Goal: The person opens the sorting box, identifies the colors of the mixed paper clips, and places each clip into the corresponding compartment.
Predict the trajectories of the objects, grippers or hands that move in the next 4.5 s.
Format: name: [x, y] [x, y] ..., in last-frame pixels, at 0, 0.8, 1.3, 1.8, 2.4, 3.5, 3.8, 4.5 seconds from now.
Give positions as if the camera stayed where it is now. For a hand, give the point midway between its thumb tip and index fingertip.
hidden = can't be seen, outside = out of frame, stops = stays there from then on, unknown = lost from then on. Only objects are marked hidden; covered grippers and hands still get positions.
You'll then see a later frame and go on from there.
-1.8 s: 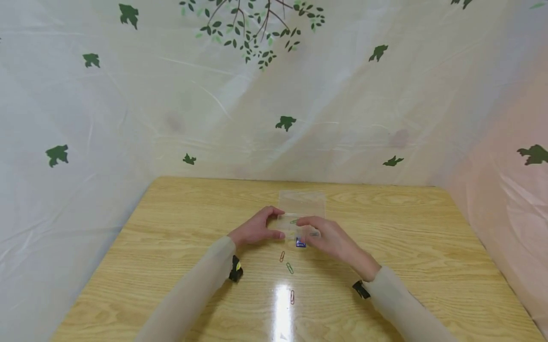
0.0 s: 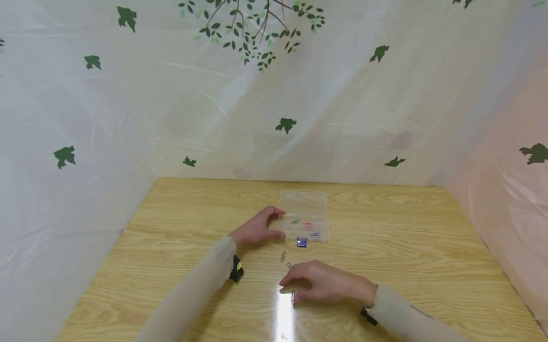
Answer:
red paper clip: [293, 298] [293, 298] [292, 298] [293, 299] [295, 281] [299, 243] [297, 229] [289, 215]
right hand: [288, 293] [292, 298] [293, 297] [295, 297] [297, 278] [301, 242] [299, 233] [293, 216]

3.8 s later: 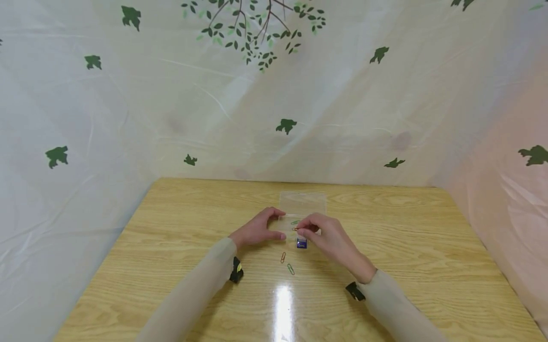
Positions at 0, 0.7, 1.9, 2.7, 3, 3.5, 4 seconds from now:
red paper clip: [297, 229] [289, 214] [283, 217] stops
right hand: [299, 232] [293, 215] [286, 216] [288, 216] [288, 218] [289, 231] [291, 248]

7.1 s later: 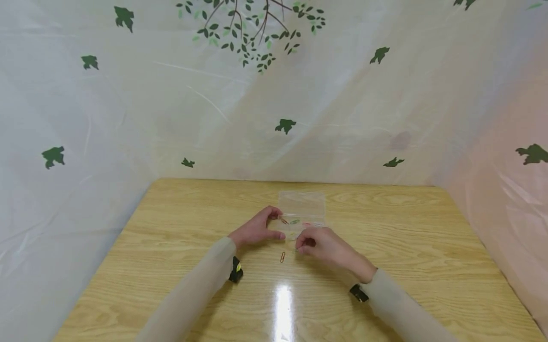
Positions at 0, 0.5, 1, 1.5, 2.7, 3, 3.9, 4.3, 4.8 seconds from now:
green paper clip: [297, 253] [302, 236] [300, 225] [297, 217] stops
right hand: [299, 250] [304, 234] [303, 225] [301, 216] [299, 215] [299, 215] [299, 216] [311, 210] [323, 216]

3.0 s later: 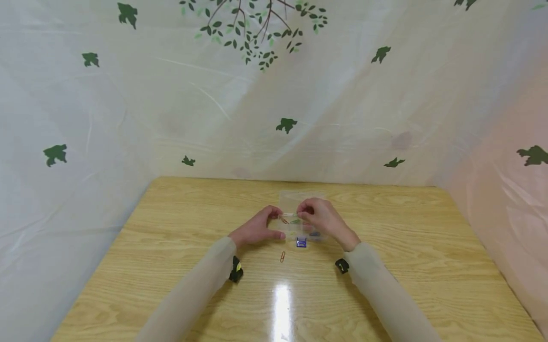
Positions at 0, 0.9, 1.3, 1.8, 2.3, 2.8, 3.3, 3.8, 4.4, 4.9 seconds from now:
left hand: [285, 225] [285, 224] [285, 224] [285, 225] [285, 224] [284, 222] [279, 214] [287, 236] [290, 251] [288, 254]
right hand: [299, 216] [300, 216] [311, 210] [324, 216] [322, 223] stops

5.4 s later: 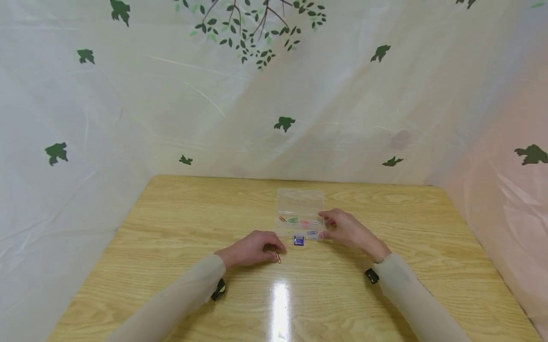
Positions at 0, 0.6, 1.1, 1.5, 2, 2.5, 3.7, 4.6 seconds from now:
red paper clip: [278, 256] [280, 259] [280, 260] [281, 259] [278, 254] [279, 241] [283, 223] [284, 221]
left hand: [283, 256] [282, 261] [281, 260] [283, 259] [279, 251] [279, 241] [282, 221] [286, 220]

